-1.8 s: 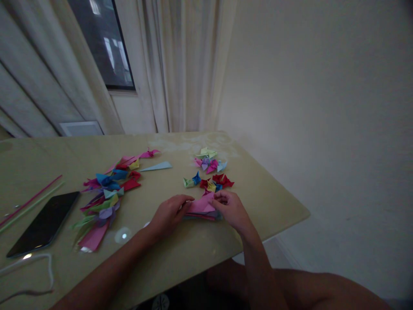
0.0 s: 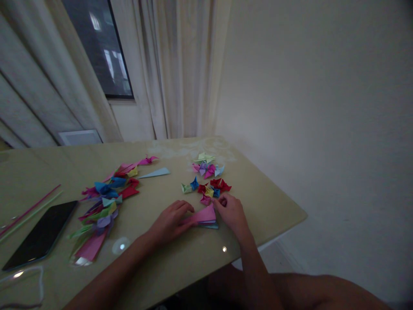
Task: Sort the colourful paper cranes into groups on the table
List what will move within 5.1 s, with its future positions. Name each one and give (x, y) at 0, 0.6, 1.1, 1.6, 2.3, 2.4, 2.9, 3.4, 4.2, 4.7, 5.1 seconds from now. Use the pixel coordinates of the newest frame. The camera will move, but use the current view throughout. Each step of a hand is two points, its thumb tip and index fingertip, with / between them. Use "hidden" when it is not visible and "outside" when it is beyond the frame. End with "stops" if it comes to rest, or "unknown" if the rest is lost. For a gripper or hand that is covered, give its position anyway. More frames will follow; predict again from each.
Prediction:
light blue folded paper wedge: (158, 173) (166, 172) (190, 193) (203, 209) (200, 212) (200, 212) (200, 212) hidden hidden hidden hidden
red folded paper wedge: (128, 192) (128, 192) (128, 192) (128, 192) (133, 193) (150, 196) (160, 198) (196, 214) (200, 213) (203, 215) (198, 214)
left hand: (194, 220)/(193, 214) (158, 177)/(160, 180) (184, 202)/(182, 202) (190, 215)/(194, 206) (132, 197)/(136, 195) (145, 198)/(149, 198) (159, 198)/(155, 199) (183, 211)/(191, 210) (195, 223)/(193, 212) (194, 222)/(194, 218) (166, 193)/(167, 187)
right hand: (212, 198)/(218, 206) (220, 189)/(226, 201) (209, 197)/(207, 190) (208, 199)/(213, 206) (213, 195)/(220, 201) (211, 196)/(217, 202) (210, 196)/(213, 204) (205, 205)/(207, 212) (206, 201)/(213, 207) (207, 198)/(205, 199) (208, 197)/(206, 202)

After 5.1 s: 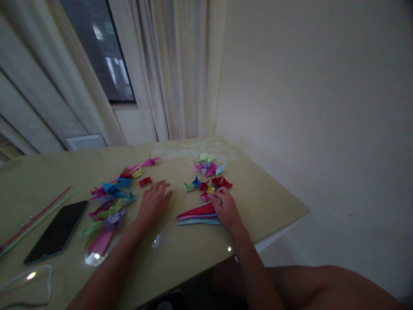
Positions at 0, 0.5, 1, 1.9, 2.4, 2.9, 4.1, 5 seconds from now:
small red origami piece: (145, 182) (159, 187) (181, 189) (222, 180) (216, 178) hidden hidden hidden
small teal origami piece: (129, 199) (129, 199) (129, 199) (178, 194) (190, 195) stops
small green origami piece: (119, 204) (119, 204) (119, 204) (119, 204) (119, 204) (160, 190) (187, 192) (220, 177)
left hand: (170, 192)/(170, 186) (159, 188)/(160, 188) (181, 197)/(182, 193) (178, 198)/(178, 189) (177, 186)/(175, 182) (156, 194)/(157, 191) (181, 193)/(181, 193) (152, 198)/(151, 191)
right hand: (209, 194)/(208, 199) (212, 194)/(211, 198) (188, 198)/(187, 199) (226, 180)/(227, 182) (213, 180)/(213, 178) (211, 180)/(210, 176) (193, 201)/(188, 198) (228, 178)/(225, 178)

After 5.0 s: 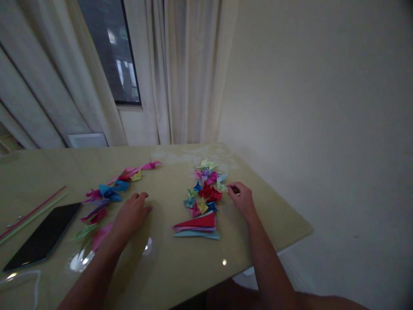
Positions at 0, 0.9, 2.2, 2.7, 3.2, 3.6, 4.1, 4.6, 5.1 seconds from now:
lilac paper crane: hidden (158, 203) (222, 181) (232, 178) (233, 180) stops
pink folded paper wedge: (102, 237) (102, 237) hidden (153, 206) (167, 197) (189, 212) (184, 216) (203, 215) (206, 219)
left hand: (149, 203)/(148, 196) (164, 201)/(162, 194) (138, 205)/(138, 206) (150, 205)/(149, 205) (170, 195)/(172, 199) (186, 207)/(188, 205) (190, 214)/(193, 206) (193, 216)/(191, 219) (200, 227)/(200, 213)
right hand: (230, 188)/(227, 187) (210, 191)/(208, 191) (227, 185)/(224, 179) (232, 183)/(230, 175) (223, 185)/(220, 180) (203, 198)/(194, 194) (196, 203)/(190, 200) (211, 188)/(207, 191) (210, 189)/(207, 192)

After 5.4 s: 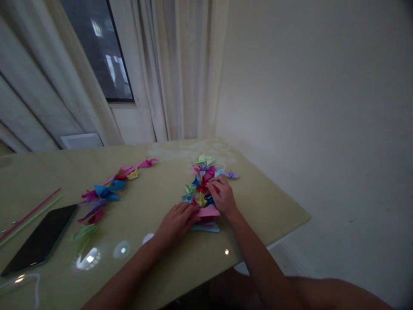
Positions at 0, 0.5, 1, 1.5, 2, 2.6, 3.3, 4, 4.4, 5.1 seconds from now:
blue paper crane: (117, 185) (117, 185) (116, 183) (156, 181) (191, 199) (233, 177) (230, 180) stops
blue paper crane: (103, 192) (103, 192) (103, 192) (103, 192) (103, 192) (113, 190) (157, 189) (197, 168) (184, 166) (184, 166)
purple paper crane: (97, 204) (97, 204) (97, 204) (97, 204) (97, 204) hidden hidden (141, 202) (154, 192) (173, 191)
left hand: (197, 216)/(200, 210) (195, 214)/(200, 209) (128, 189)/(127, 182) (150, 188)/(153, 186) (178, 204)/(187, 202) (117, 192)/(113, 191) (159, 187)/(159, 188) (148, 195)/(143, 187) (162, 191)/(157, 182) (165, 191)/(166, 177)
right hand: (208, 183)/(205, 187) (209, 182)/(206, 187) (209, 182)/(206, 187) (202, 188)/(199, 190) (195, 195)/(194, 193) (238, 173)/(237, 172) (195, 193)/(192, 189) (201, 171)/(199, 170) (194, 176)/(191, 176) (179, 192)/(178, 188)

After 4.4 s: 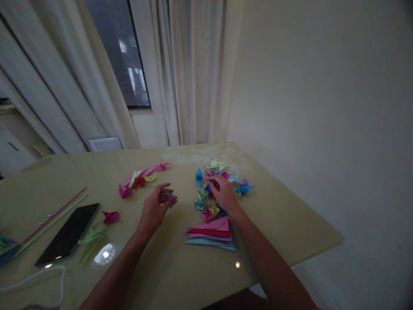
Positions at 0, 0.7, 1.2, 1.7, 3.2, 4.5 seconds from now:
purple paper crane: (168, 198) (189, 200) (212, 179) (218, 178) stops
magenta paper crane: (125, 190) (125, 190) (156, 195) (190, 200) (203, 180) (203, 180)
light green folded paper wedge: (136, 177) (136, 177) (136, 177) (136, 177) (193, 204) (194, 204)
left hand: (175, 197)/(171, 187) (179, 198)/(180, 183) (136, 194)/(137, 189) (187, 203)/(186, 193) (190, 206)/(187, 206) (183, 199)/(194, 211)
right hand: (207, 183)/(204, 182) (192, 199)/(192, 195) (214, 178)/(214, 174) (185, 204)/(185, 199) (194, 196)/(195, 189) (201, 192)/(205, 189)

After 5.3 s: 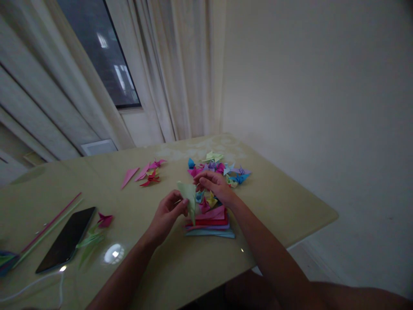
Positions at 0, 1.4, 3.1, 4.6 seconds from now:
light green folded paper wedge: (189, 197) (213, 215) (207, 217) (207, 217)
light green paper crane: (91, 239) (91, 239) (102, 231) hidden
left hand: (189, 201)/(188, 200) (205, 218)/(209, 212) (103, 231)/(104, 232) unknown
right hand: (198, 181)/(195, 181) (202, 176)/(200, 178) (205, 175)/(206, 176) (212, 171)/(211, 167)

